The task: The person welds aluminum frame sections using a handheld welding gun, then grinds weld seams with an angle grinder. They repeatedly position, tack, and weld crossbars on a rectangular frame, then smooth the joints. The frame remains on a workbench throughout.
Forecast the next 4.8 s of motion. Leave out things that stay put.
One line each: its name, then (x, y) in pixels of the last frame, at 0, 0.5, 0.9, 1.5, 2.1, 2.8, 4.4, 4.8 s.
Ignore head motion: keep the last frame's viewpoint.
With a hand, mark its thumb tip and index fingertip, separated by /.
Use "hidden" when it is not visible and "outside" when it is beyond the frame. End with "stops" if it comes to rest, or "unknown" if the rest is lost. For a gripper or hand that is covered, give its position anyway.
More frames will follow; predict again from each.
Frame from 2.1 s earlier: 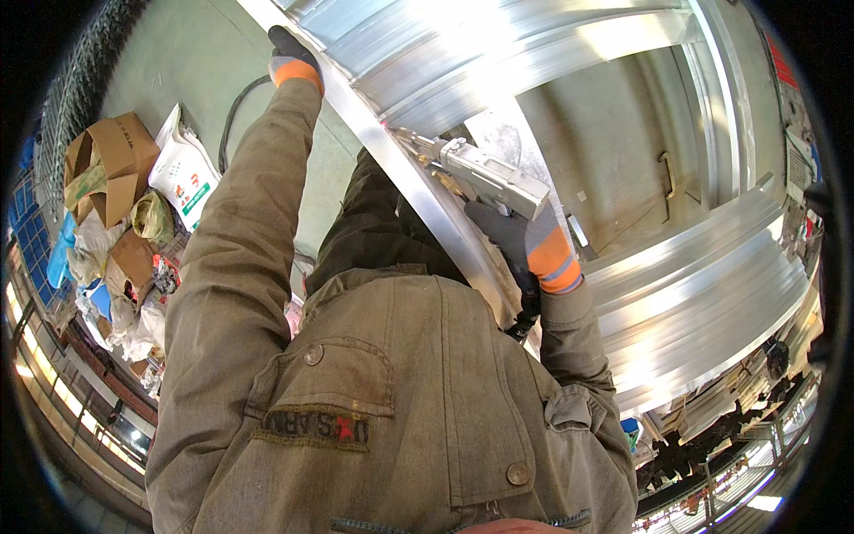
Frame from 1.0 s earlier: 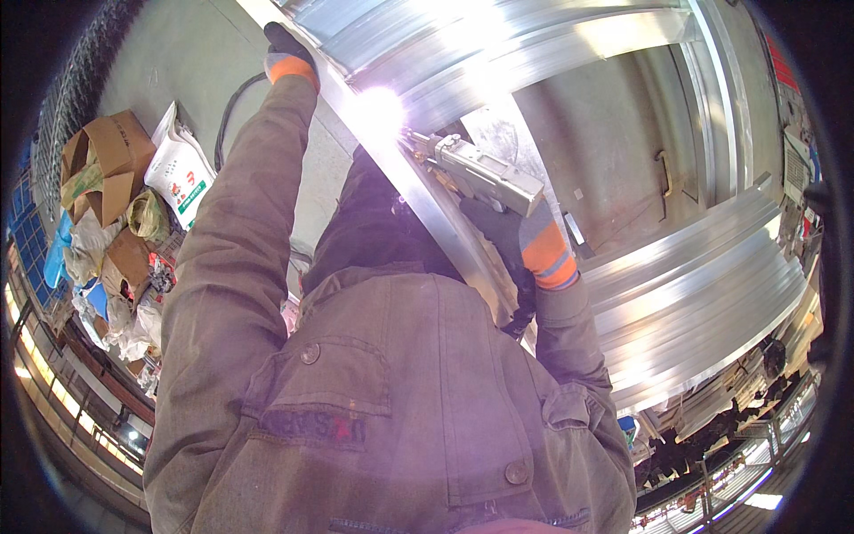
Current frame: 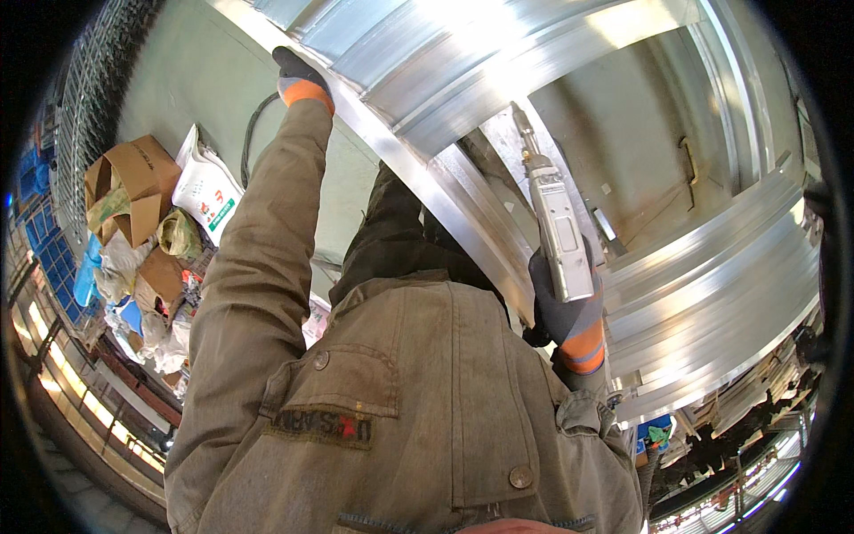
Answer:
handheld welding gun: (556, 220) (556, 184) (555, 164) (552, 262) (543, 331) (563, 359) (567, 343) (551, 340)
single aluminum slat: hidden hidden outside outside outside (590, 90) (578, 85) (555, 103)
left hand: (277, 50)/(301, 63) (326, 44)/(333, 61) (329, 35)/(326, 53) outside outside (490, 134)/(478, 112) (494, 123)/(483, 107) (502, 132)/(482, 118)
right hand: (536, 258)/(554, 228) (550, 235)/(549, 222) (541, 189)/(546, 171) (513, 291)/(544, 274) (507, 348)/(542, 341) (529, 367)/(563, 369) (534, 353)/(569, 348) (524, 352)/(554, 342)

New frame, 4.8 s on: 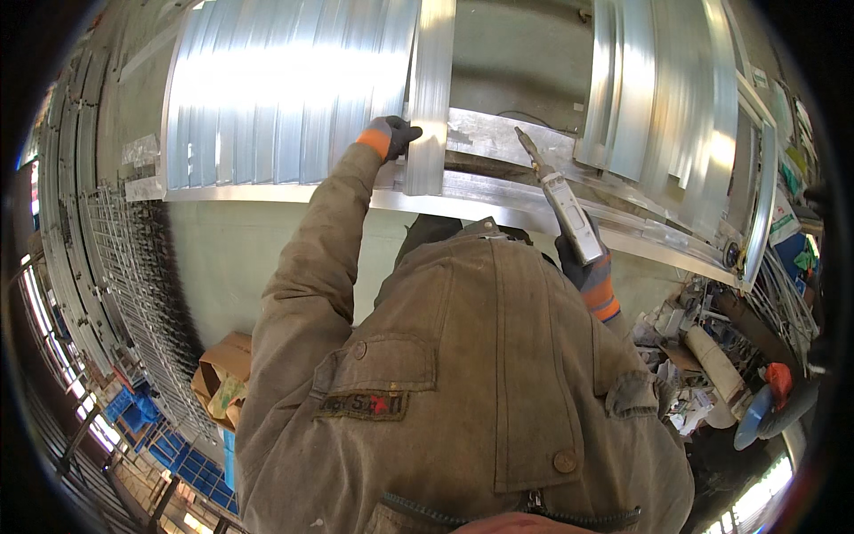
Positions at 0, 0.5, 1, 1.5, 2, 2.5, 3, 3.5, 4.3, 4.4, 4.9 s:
handheld welding gun: (567, 211) (548, 198) (531, 148) (479, 130) (451, 130) (453, 141) (457, 143) (459, 143) (461, 143) stops
single aluminum slat: (431, 83) (425, 102) (422, 112) stops
left hand: (420, 128)/(409, 134) (413, 139)/(398, 140) (411, 140)/(398, 141) (413, 140)/(398, 145) (413, 141)/(397, 147) (416, 139)/(399, 146) (418, 138)/(401, 145) (420, 138)/(402, 146) (414, 144)/(396, 146) stops
right hand: (558, 239)/(572, 210) (551, 239)/(556, 211) (554, 200)/(548, 167) (514, 185)/(509, 164) (488, 176)/(479, 165) (489, 176)/(479, 166) (492, 179)/(481, 168) (496, 180)/(483, 167) (498, 177)/(485, 162) stops

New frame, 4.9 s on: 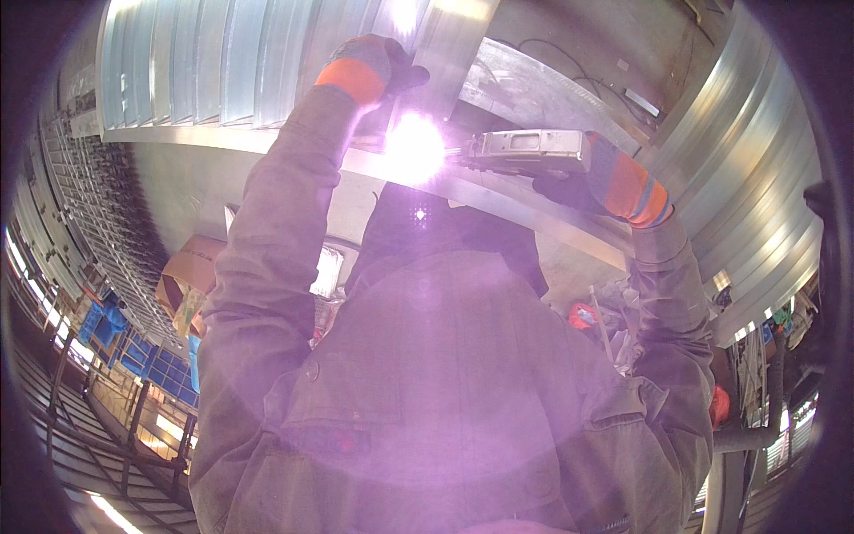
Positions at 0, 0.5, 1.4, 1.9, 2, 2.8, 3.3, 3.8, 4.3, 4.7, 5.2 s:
handheld welding gun: (523, 148) (528, 152) (665, 389) (741, 316) (736, 291) (718, 242) (727, 319) hidden hidden hidden hidden
single aluminum slat: (450, 51) (447, 49) outside stops
small bundle of aluminum slats: (710, 123) (710, 123) (710, 123) (710, 123) (710, 123) (710, 123) (736, 77) (756, 89) (760, 71) hidden outside
left hand: (418, 81)/(391, 76) (418, 77)/(390, 72) (412, 60)/(388, 54) (404, 100)/(379, 76) (403, 117)/(383, 92) (669, 179)/(635, 103) (681, 80)/(654, 71) (682, 90)/(668, 100) (660, 65)/(654, 78) outside (257, 9)/(234, 26)
right hand: (546, 184)/(535, 150) (548, 185)/(538, 149) (640, 360)/(670, 355) (729, 296)/(736, 295) (723, 271)/(725, 274) (697, 238)/(714, 236) (653, 287)/(673, 286) (666, 162)/(718, 155) (654, 136)/(717, 120) (447, 53)/outside (293, 72)/(331, 5)

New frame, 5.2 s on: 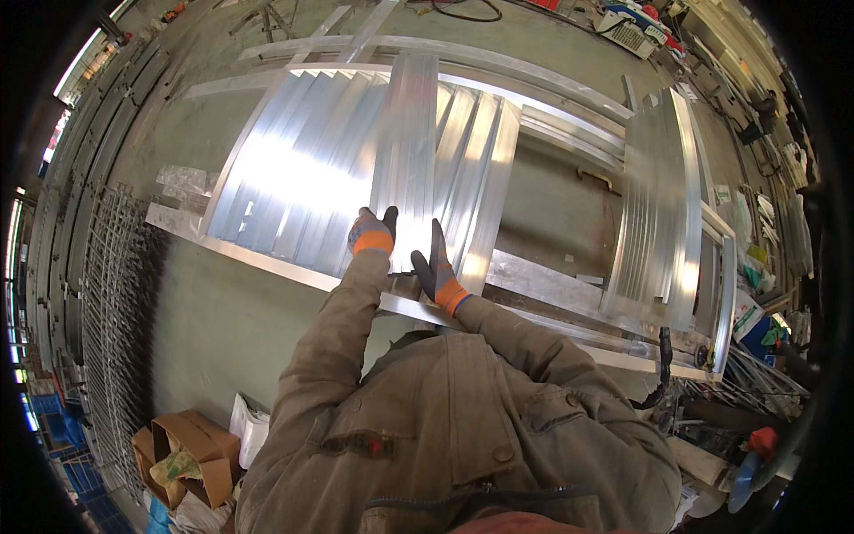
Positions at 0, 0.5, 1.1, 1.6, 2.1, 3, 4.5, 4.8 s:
small bundle of aluminum slats: (407, 163) (406, 169) (406, 168) (403, 165) (411, 155) (395, 161) (384, 168) (390, 163)
left hand: (394, 210)/(367, 216) (374, 226)/(374, 224) (371, 232)/(379, 234) (373, 224)/(398, 215) (380, 208)/(402, 211) (410, 249)/(363, 211) (347, 231)/(324, 219) (359, 210)/(330, 193)
right hand: (412, 253)/(434, 221) (415, 255)/(438, 233) (404, 248)/(440, 232) (393, 247)/(429, 210) (403, 211)/(437, 203) (409, 220)/(413, 215) (380, 259)/(397, 252) (484, 291)/(482, 280)

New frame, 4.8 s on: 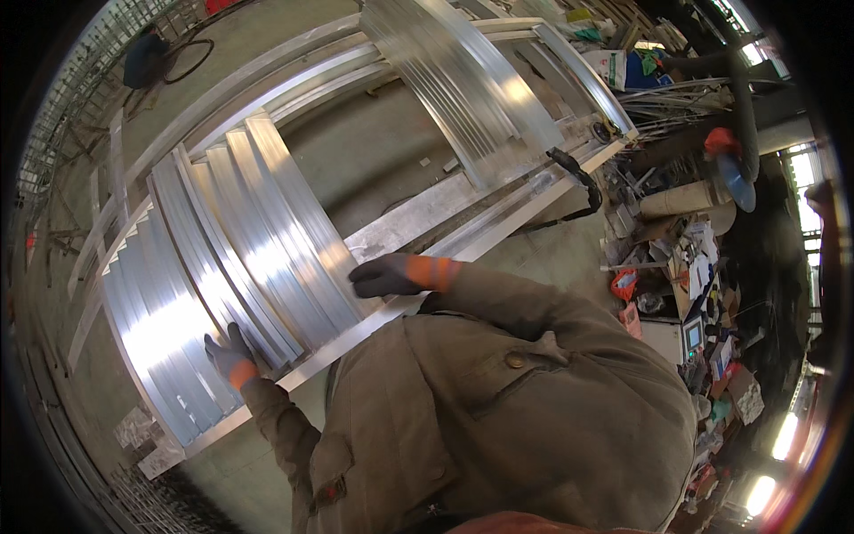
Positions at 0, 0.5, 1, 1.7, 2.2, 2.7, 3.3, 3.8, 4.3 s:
stack of aluminum slats: (487, 69) (487, 69) (470, 58) (478, 58) (525, 73) (558, 84) (556, 78) (557, 78) (541, 76)
left hand: (233, 325)/(206, 335) (424, 167)/(401, 155) (521, 90)/(482, 99) (521, 93)/(488, 93) (554, 105)/(542, 103) (572, 109)/(567, 116) (548, 118)/(557, 121) (548, 118)/(555, 121) (534, 113)/(541, 114)
right hand: (359, 293)/(353, 281) (590, 81)/(559, 79) (506, 88)/(477, 100) (498, 100)/(479, 96) (533, 114)/(519, 101) (570, 113)/(552, 121) (570, 103)/(576, 103) (576, 108)/(578, 106) (563, 105)/(565, 99)

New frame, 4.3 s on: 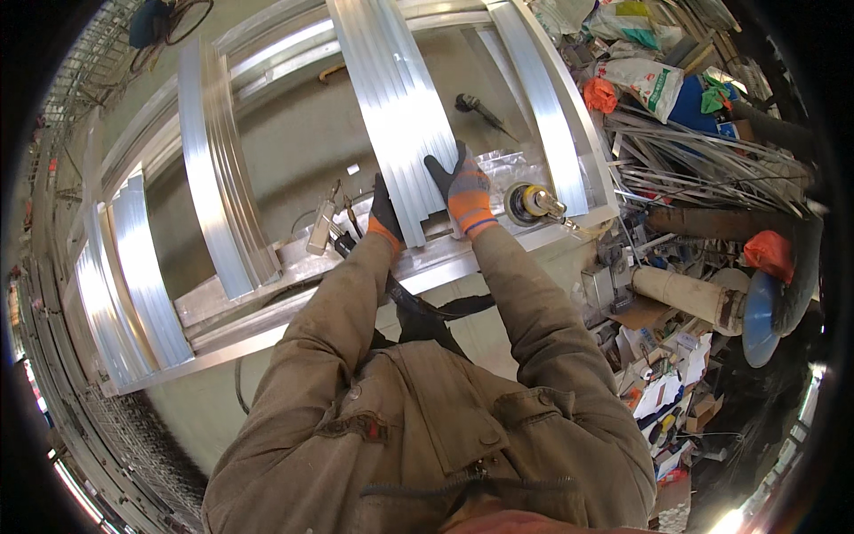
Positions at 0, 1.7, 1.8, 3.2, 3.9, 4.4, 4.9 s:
stack of aluminum slats: (396, 109) (427, 103) (429, 100) (434, 102) (439, 98) (426, 98) (426, 98)
stack of aluminum slats: (219, 174) (219, 174) (219, 174) (219, 174) (219, 174) (225, 177) (247, 152)
left hand: (379, 173)/(409, 167) (424, 130)/(432, 144) (428, 130)/(434, 141) (436, 157)/(404, 154) (293, 178)/(263, 156) (220, 219)/(246, 213) (257, 207)/(256, 210)
right hand: (428, 163)/(459, 144) (442, 137)/(456, 131) (449, 134)/(457, 131) (460, 135)/(476, 122) (456, 152)/(492, 134) (231, 285)/(238, 234) (254, 256)/(281, 204)

